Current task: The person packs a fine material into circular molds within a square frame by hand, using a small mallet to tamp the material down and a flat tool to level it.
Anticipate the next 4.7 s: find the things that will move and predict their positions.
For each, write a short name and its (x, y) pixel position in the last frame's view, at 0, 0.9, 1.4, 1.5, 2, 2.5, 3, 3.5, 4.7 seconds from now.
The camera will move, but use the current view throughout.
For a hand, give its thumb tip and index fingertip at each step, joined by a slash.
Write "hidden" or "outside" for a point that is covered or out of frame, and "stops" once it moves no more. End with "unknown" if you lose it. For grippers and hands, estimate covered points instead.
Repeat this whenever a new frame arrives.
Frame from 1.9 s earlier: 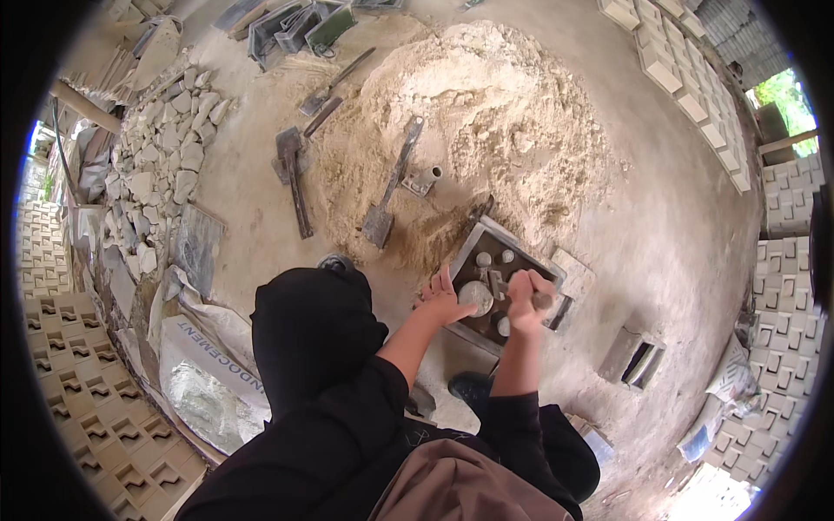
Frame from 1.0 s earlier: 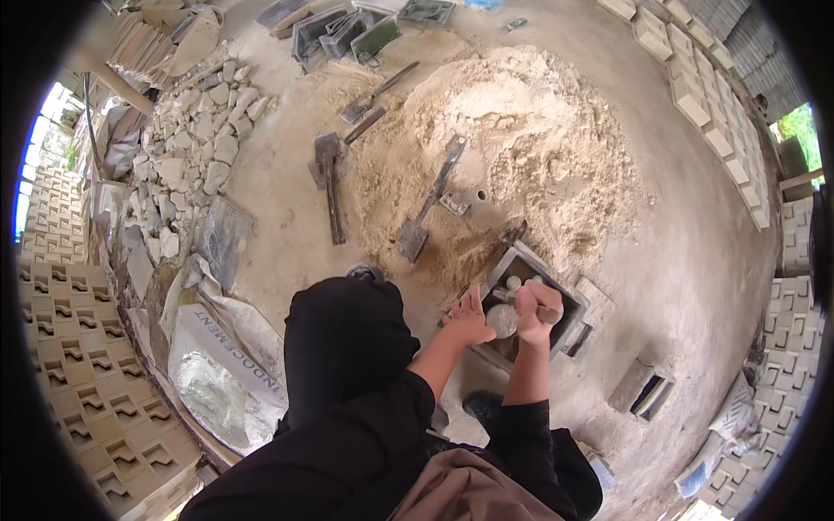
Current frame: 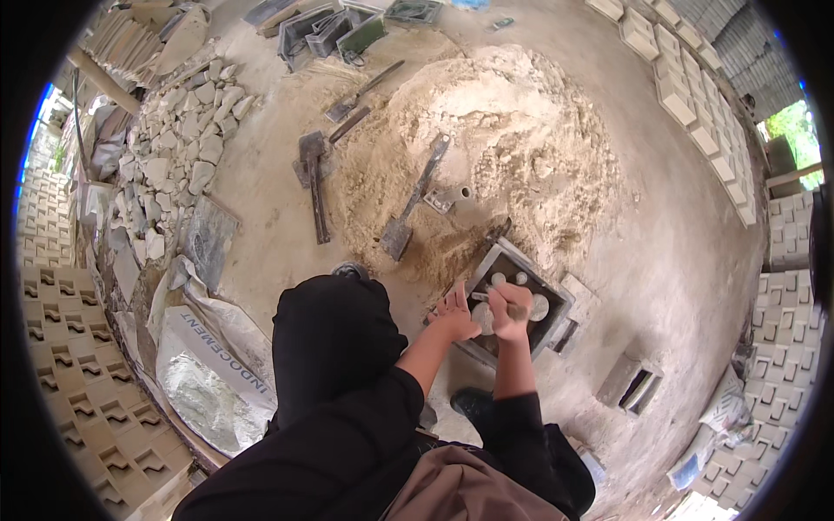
small hammer with wooden handle: (493, 301) (508, 292) (497, 284) (502, 289) (521, 305) (522, 303) (524, 309) (529, 320) (540, 335)
right hand: (494, 292)/(501, 306) (514, 271)/(504, 289) (488, 266)/(496, 286) (494, 269)/(502, 292) (525, 285)/(520, 307) (529, 298)/(530, 308) (525, 302)/(525, 315) (526, 315)/(525, 328) (552, 336)/(544, 345)

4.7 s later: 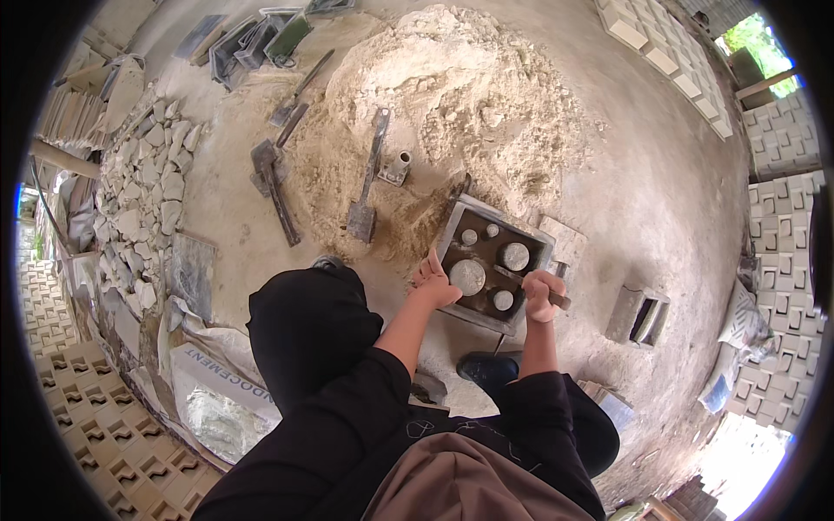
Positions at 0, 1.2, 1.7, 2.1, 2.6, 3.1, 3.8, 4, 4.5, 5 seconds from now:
small hammer with wooden handle: (525, 283) (557, 293) (558, 280) (548, 265) (546, 272) (539, 290) (535, 314) (532, 312) (549, 270) (550, 252)
right hand: (537, 281)/(532, 293) (590, 275)/(566, 289) (577, 263)/(561, 279) (559, 240)/(546, 252) (550, 248)/(542, 262) (543, 269)/(537, 289) (552, 293)/(540, 311) (559, 296)/(543, 312) (582, 251)/(568, 269) (574, 236)/(562, 253)

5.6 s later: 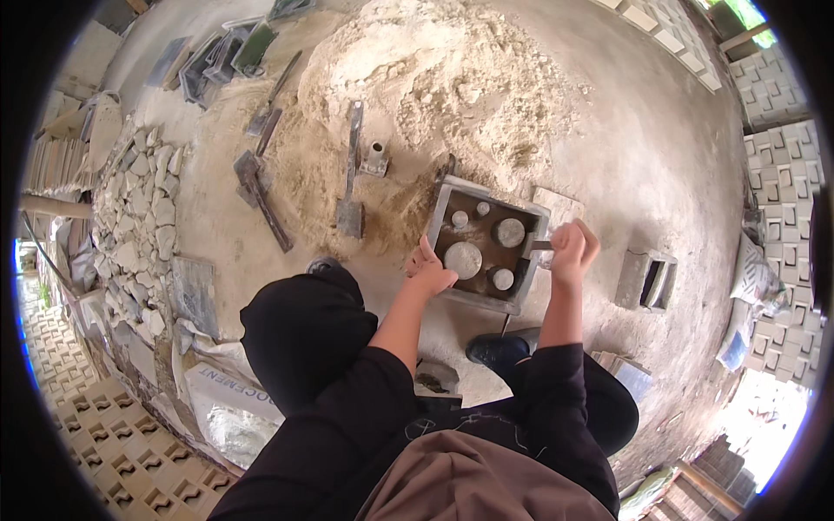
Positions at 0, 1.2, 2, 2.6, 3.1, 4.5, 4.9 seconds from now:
small hammer with wooden handle: (547, 245) (544, 253) (560, 237) (559, 217) (558, 230) (545, 251) (551, 250)
right hand: (570, 225)/(566, 247) (578, 235)/(570, 253) (595, 225)/(577, 243) (584, 200)/(572, 221) (584, 211)/(574, 235) (570, 228)/(554, 250) (598, 227)/(585, 250)

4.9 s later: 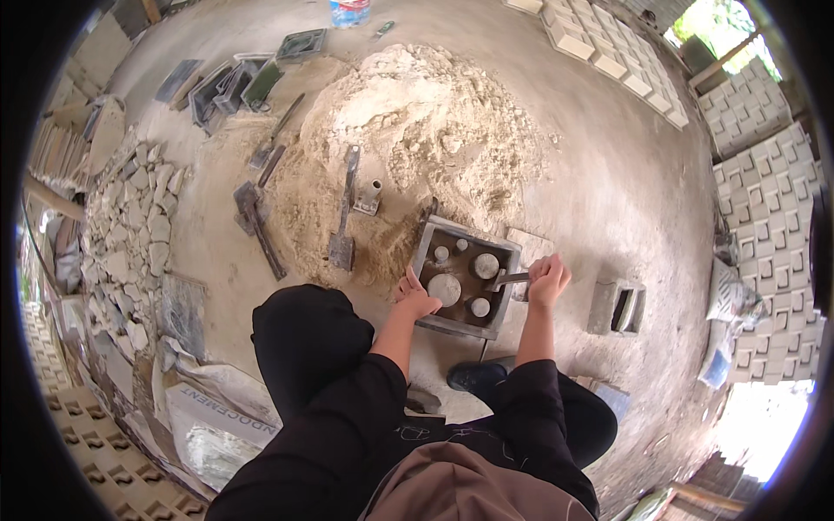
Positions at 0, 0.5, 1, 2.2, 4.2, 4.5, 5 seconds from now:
small hammer with wooden handle: (520, 277) (522, 288) (517, 271) (510, 322) (473, 317) (466, 323) (458, 325)
left hand: (433, 306)/(403, 266) (436, 307)/(405, 267) (439, 306)/(408, 266) (428, 279)/(404, 260) (417, 291)/(393, 297) (406, 289)/(395, 302) (396, 281)/(394, 296)
right hand: (561, 255)/(550, 276) (560, 267)/(549, 287) (552, 244)/(543, 266) (549, 297)/(531, 318) (471, 338)/(475, 349) (461, 341)/(468, 352) (455, 339)/(463, 353)

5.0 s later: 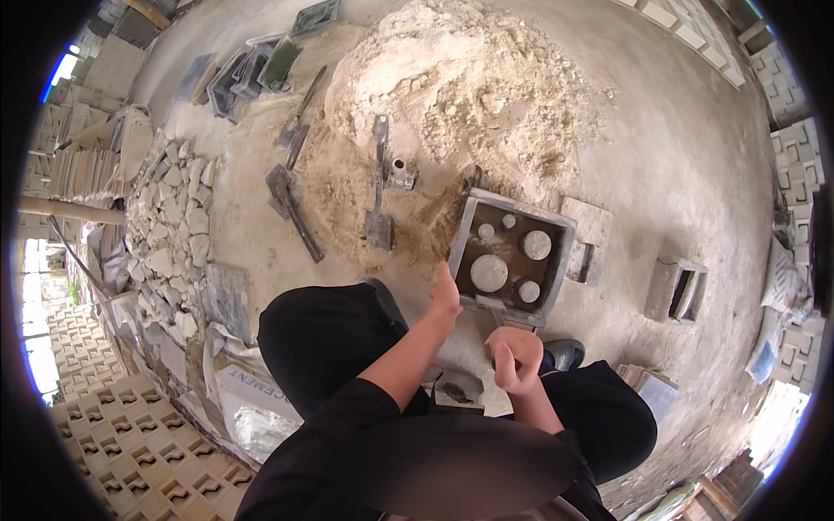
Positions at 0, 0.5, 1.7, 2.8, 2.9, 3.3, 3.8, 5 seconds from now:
small hammer with wooden handle: (499, 324) (479, 320) (524, 321) (495, 322) (488, 316) (514, 309) (534, 313) (527, 305)
left hand: (441, 260)/(442, 273) (444, 260)/(456, 275) (457, 265)/(445, 279) (450, 266)/(449, 275) (454, 264)/(455, 271) (460, 270)/(463, 267) (457, 269)/(461, 268) (462, 264)/(456, 268)
right hand: (495, 341)/(503, 356) (469, 329)/(478, 339) (558, 316)/(548, 344) (498, 327)/(494, 348) (491, 317)/(487, 335) (551, 296)/(528, 324) (579, 328)/(559, 342) (557, 294)/(547, 320)

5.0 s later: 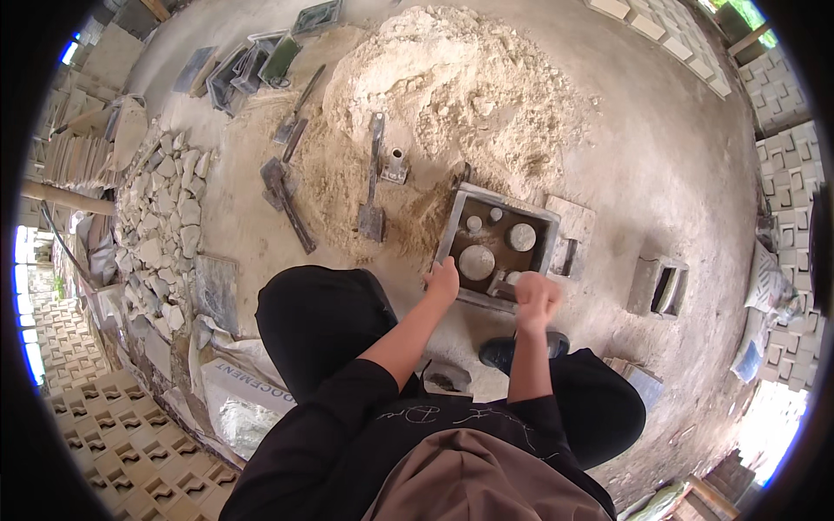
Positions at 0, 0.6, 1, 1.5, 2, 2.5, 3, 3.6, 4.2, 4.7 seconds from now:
small hammer with wooden handle: (512, 289) (524, 280) (514, 268) (508, 259) (523, 273) (533, 269) (544, 269) (541, 255) (527, 262) (530, 265)
left hand: (448, 259)/(441, 263) (449, 262)/(445, 259) (448, 260)/(441, 262) (457, 260)/(444, 262) (457, 261)/(436, 263) (464, 253)/(439, 263) (463, 253)/(436, 262) (476, 256)/(436, 266) unknown
right hand: (540, 278)/(531, 304) (561, 276)/(554, 299) (548, 253)/(541, 279) (523, 236)/(521, 264) (571, 246)/(559, 274) (589, 243)/(569, 263) (616, 251)/(595, 267) (606, 233)/(585, 249) (572, 242)/(554, 255) (584, 242)/(561, 259)

